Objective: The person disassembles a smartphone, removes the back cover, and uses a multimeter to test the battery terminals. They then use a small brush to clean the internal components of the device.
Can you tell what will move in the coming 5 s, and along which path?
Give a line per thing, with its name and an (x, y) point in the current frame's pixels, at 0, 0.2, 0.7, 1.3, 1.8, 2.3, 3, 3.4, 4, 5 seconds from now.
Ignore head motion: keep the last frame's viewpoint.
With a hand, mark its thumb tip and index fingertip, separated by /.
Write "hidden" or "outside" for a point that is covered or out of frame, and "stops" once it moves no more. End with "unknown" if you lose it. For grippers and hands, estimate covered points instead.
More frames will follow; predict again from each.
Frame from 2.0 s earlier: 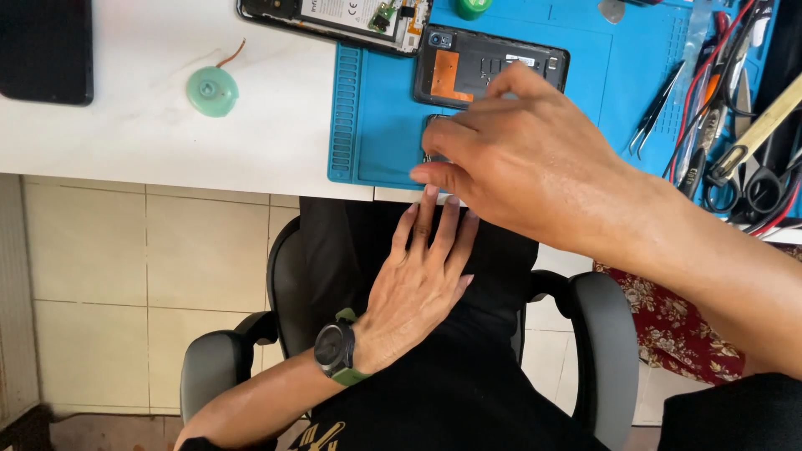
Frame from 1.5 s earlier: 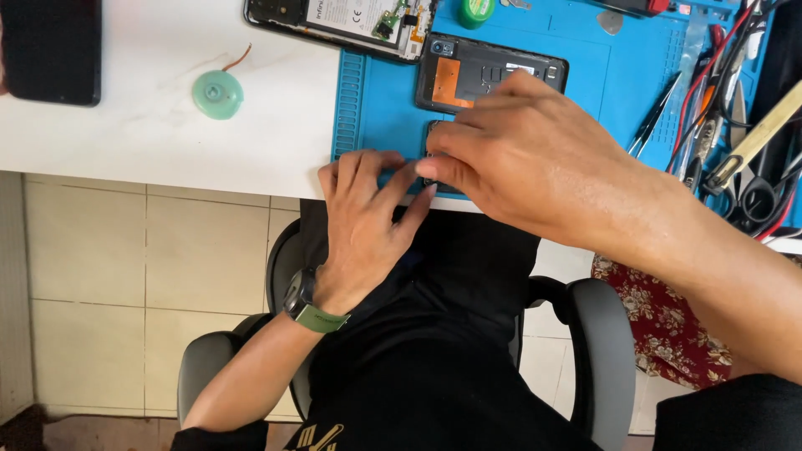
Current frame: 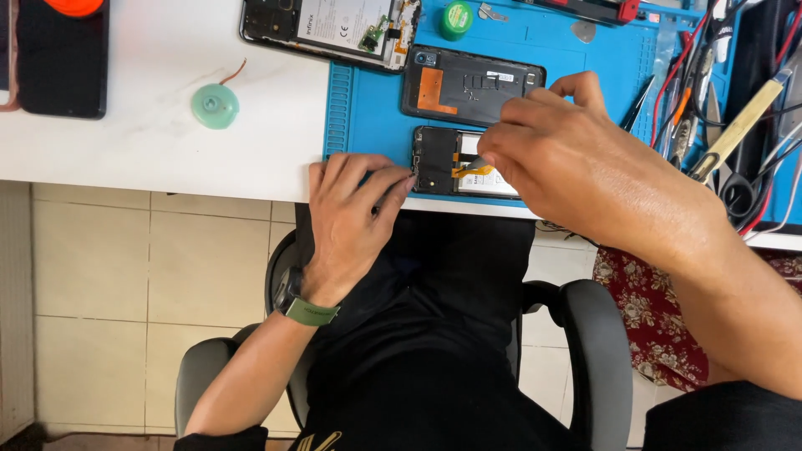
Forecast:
opened smartphone with orange flex cable: (476, 164) (476, 164) (476, 164) (476, 164) (486, 162) (502, 177) (467, 214) (477, 210) (462, 209) (430, 221)
red-capped precision screwdriver: (486, 159) (536, 132) (612, 147) (597, 126) (609, 133) stops
small black motherboard cover plate: (435, 160) (435, 160) (435, 160) (435, 160) (439, 164) (472, 177) (462, 232) (487, 238) (491, 248) (406, 185)
left hand: (410, 176)/(409, 172) (431, 108)/(425, 105) (471, 71)/(467, 84) (432, 203)/(420, 118) (425, 205)/(443, 121) (500, 232)/(450, 113) (517, 250)/(460, 185) (530, 235)/(484, 201) (517, 227)/(491, 219) (408, 245)/(410, 141)
right hand: (491, 151)/(498, 168) (524, 138)/(511, 132) (601, 120)/(609, 113) (581, 118)/(599, 88) (479, 200)/(501, 149) (541, 184)/(523, 156) (539, 204)/(547, 186) (530, 294)/(539, 269) (527, 271)/(534, 260) (563, 103)/(557, 102)

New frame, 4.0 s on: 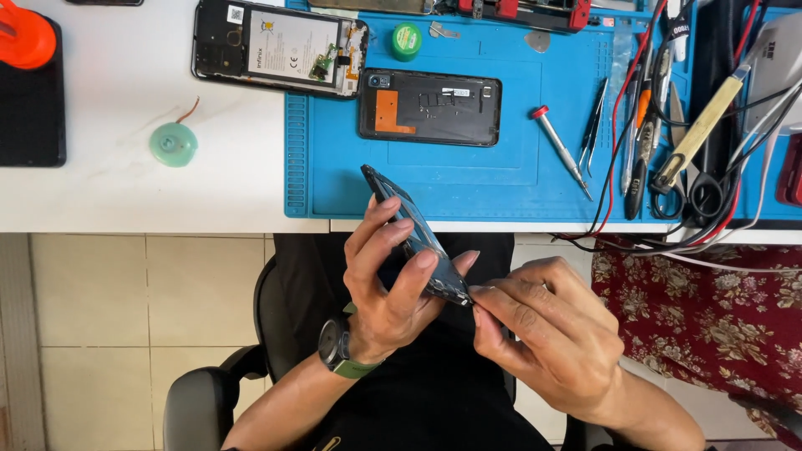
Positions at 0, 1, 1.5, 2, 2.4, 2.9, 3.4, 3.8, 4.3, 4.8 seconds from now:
opened smartphone with orange flex cable: (417, 236) (382, 253) (405, 279) (414, 279) (414, 281) (409, 290) (410, 273) (412, 262) stops
small black motherboard cover plate: (445, 276) (350, 222) (403, 230) (411, 231) (416, 239) (481, 84) (431, 98) (424, 101) stops
left hand: (470, 252)/(429, 255) (341, 290)/(352, 176) (344, 235)/(439, 210) (355, 241)/(442, 254) (359, 240)/(430, 226) (352, 247)/(442, 229) (348, 246)/(428, 223) (362, 253)/(423, 221) (363, 258)/(422, 220) (370, 263)/(424, 224)
right hand: (473, 302)/(480, 291) (514, 121)/(507, 121) (464, 115)/(455, 97) (432, 259)/(435, 195) (435, 257)/(419, 212) (498, 95)/(504, 73) (464, 94)/(465, 79) (425, 242)/(436, 228) (420, 237)/(427, 226) (420, 237)/(429, 226)

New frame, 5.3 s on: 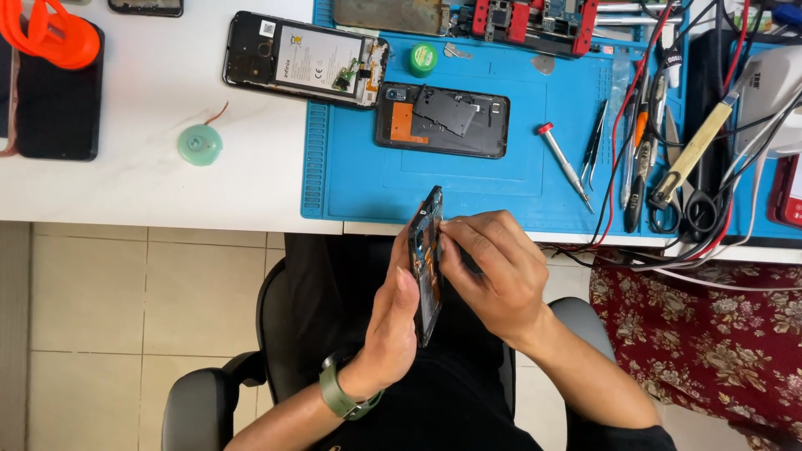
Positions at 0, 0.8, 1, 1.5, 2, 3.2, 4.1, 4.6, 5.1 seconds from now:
opened smartphone with orange flex cable: (426, 266) (428, 283) (437, 299) (465, 348) (474, 339) (434, 216) (470, 202) stops
left hand: (402, 273)/(418, 218) (377, 249)/(445, 237) (372, 263)/(458, 250) (384, 298)/(509, 296) (391, 291)/(479, 289) (378, 235)/(410, 196) outside outside outside
right hand: (441, 235)/(447, 226) (466, 260)/(460, 245) (474, 301)/(484, 287) (513, 368)/(519, 341) (516, 363)/(522, 337) (463, 274)/(464, 208) (592, 192)/(649, 159) (590, 297)/(585, 296) (613, 325)/(592, 336)

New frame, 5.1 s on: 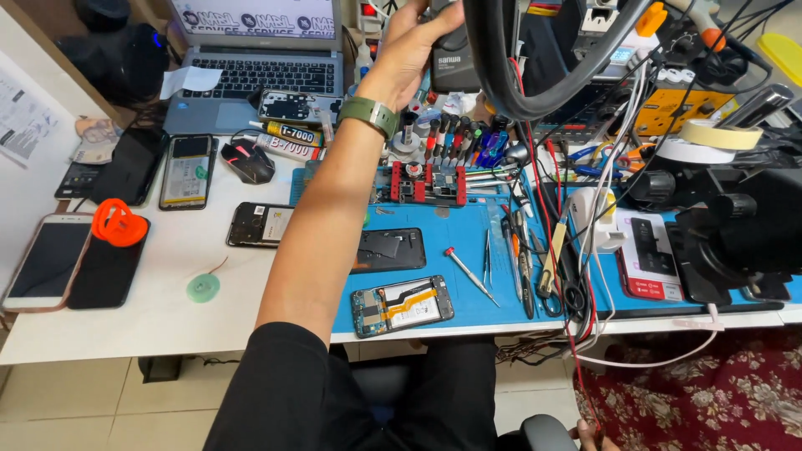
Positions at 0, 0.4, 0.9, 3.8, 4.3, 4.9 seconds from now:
red multimeter probe: (600, 441) (621, 403) (430, 270) hidden hidden (589, 346)
dark gray digital multimeter: (455, 48) (452, 32) (452, 32) (451, 1) (455, 1) (461, 30)
left hand: (462, 15)/outside (358, 38)/(383, 27) (355, 91)/(384, 80) outside outside (422, 95)/(418, 76)
right hand: (579, 421)/(566, 439) (627, 383)/(585, 375) (411, 254)/(416, 223) unknown

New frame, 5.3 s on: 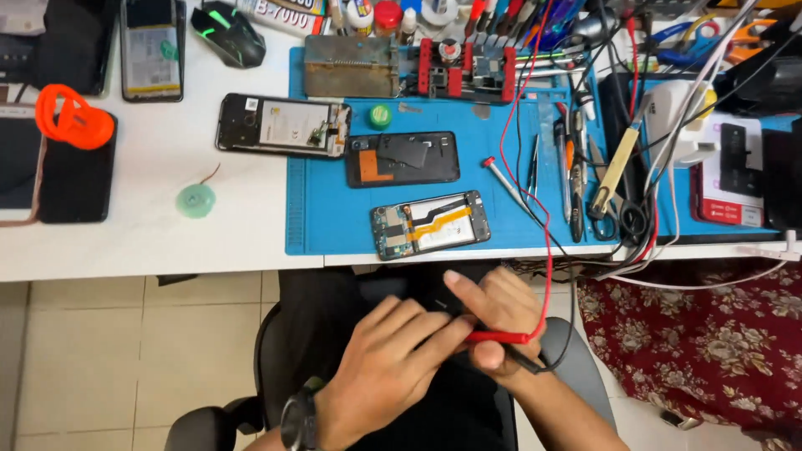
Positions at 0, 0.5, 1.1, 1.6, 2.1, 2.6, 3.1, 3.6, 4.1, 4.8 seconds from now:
red multimeter probe: (493, 337) (343, 290) (373, 217) stops
black multimeter probe: (516, 357) (512, 313) (465, 230) (453, 222) stops
left hand: (457, 340)/(469, 321) (371, 281)/(372, 270) (394, 213)/(393, 210) stops
right hand: (489, 356)/(449, 278) (527, 316)/(470, 281) (433, 216)/(431, 205) (422, 212)/(420, 204) stops

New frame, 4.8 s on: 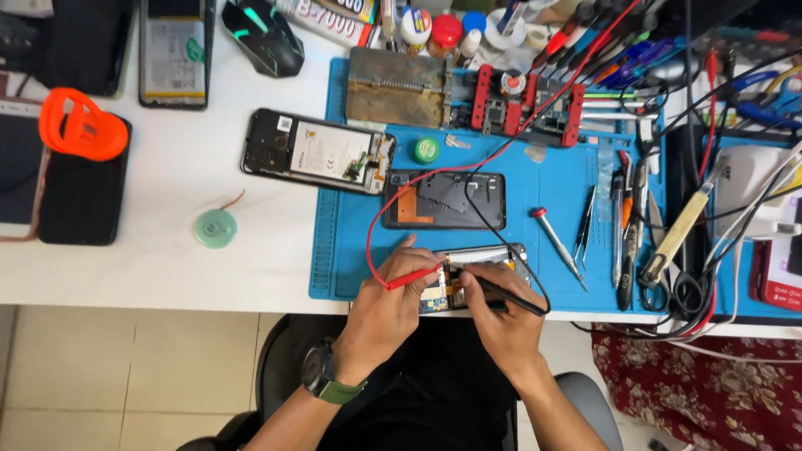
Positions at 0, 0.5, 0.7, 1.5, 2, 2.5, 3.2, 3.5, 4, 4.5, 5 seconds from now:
red multimeter probe: (412, 277) (412, 278) (411, 278) (412, 268) (433, 236) (436, 233) (447, 240) (449, 248) (445, 247) (439, 244) (411, 282)
black multimeter probe: (504, 293) (503, 296) (499, 293) (499, 291) (502, 293) (502, 292) (504, 291) (506, 297) (503, 298) (517, 290) (494, 244)
left hand: (437, 273)/(438, 267) (432, 276)/(440, 270) (434, 279)/(440, 269) (439, 273)/(440, 268) (450, 253)/(445, 234) (451, 253)/(450, 232) (465, 267)/(457, 242) (429, 270)/(462, 259) (419, 273)/(457, 261) (458, 265)/(452, 245) (437, 278)/(424, 274)
right hand: (466, 273)/(466, 266) (465, 282)/(465, 273) (465, 282)/(465, 272) (474, 284)/(468, 270) (470, 274)/(470, 269) (469, 274)/(468, 267) (469, 273)/(470, 266) (475, 286)/(473, 274) (474, 287)/(471, 274) (479, 275)/(480, 268) (460, 250)/(459, 252)

